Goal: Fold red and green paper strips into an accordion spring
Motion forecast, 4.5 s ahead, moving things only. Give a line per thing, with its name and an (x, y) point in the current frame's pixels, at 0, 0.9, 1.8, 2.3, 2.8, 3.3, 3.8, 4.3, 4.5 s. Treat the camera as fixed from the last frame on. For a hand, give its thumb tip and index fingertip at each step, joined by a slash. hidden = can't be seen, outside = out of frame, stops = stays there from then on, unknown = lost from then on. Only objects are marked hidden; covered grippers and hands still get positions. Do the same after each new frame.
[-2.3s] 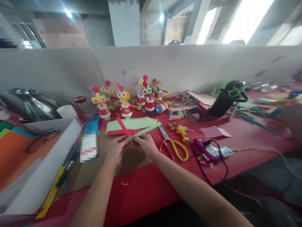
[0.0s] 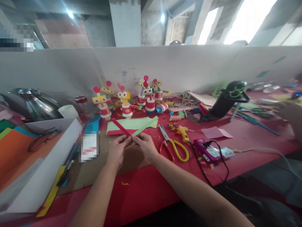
right hand: (133, 135)/(134, 140) (135, 135)/(134, 138) (136, 134)/(135, 136) (134, 136)/(133, 134) (134, 136)/(133, 134) (133, 138)/(133, 136) (133, 137)/(131, 132) (135, 133)/(132, 137) (134, 135)/(133, 140)

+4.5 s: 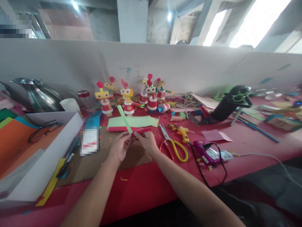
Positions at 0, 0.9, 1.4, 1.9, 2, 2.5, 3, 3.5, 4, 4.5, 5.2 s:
right hand: (135, 132)/(134, 137) (134, 136)/(137, 140) (133, 135)/(132, 136) (135, 134)/(134, 135) (135, 134)/(134, 135) (132, 137)/(132, 135) (141, 128)/(142, 133) (141, 128)/(141, 130) (134, 134)/(135, 136) (135, 134)/(136, 135) (134, 135)/(133, 135)

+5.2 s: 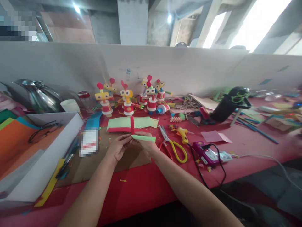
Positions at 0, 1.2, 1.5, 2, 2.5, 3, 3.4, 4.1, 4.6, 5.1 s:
interfolded red and green paper strips: (134, 136) (132, 133) (133, 134) (135, 134) (136, 133) (136, 131) (139, 129) (140, 133) stops
left hand: (132, 137)/(130, 134) (132, 134)/(129, 132) (134, 135)/(131, 135) (135, 136)/(131, 136) (134, 135)/(131, 135) (135, 134)/(132, 133) (137, 132)/(134, 132) (136, 137)/(134, 134) stops
right hand: (133, 136)/(132, 135) (135, 134)/(134, 136) (135, 134)/(135, 135) (135, 134)/(136, 135) (135, 134)/(136, 135) (136, 132)/(138, 135) (138, 131)/(139, 134) (140, 134)/(140, 135) stops

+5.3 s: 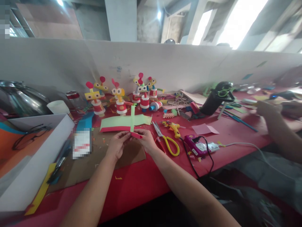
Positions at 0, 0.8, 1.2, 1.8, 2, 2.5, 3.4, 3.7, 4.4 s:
interfolded red and green paper strips: (133, 131) (131, 129) (130, 129) (129, 130) (128, 132) (129, 132) (130, 133) (130, 133) (127, 134)

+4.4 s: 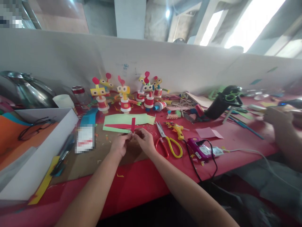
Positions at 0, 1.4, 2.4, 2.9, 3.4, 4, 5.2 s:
right hand: (133, 133)/(134, 132) (139, 129)/(136, 131) (136, 133)/(135, 132) (135, 133)/(135, 134) (136, 132)/(137, 134) (136, 132)/(136, 135) (138, 129)/(139, 132)

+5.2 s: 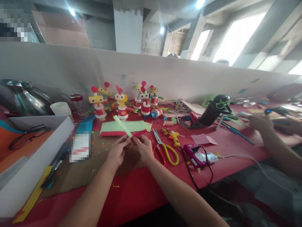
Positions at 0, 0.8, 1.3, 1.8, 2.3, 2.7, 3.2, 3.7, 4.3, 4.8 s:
right hand: (134, 137)/(135, 140) (135, 137)/(135, 141) (134, 138)/(135, 140) (132, 140)/(133, 140) (131, 142)/(130, 142) (132, 139)/(132, 140) (132, 138)/(132, 140) (134, 137)/(134, 141) (131, 140)/(131, 142) (132, 139)/(133, 142)

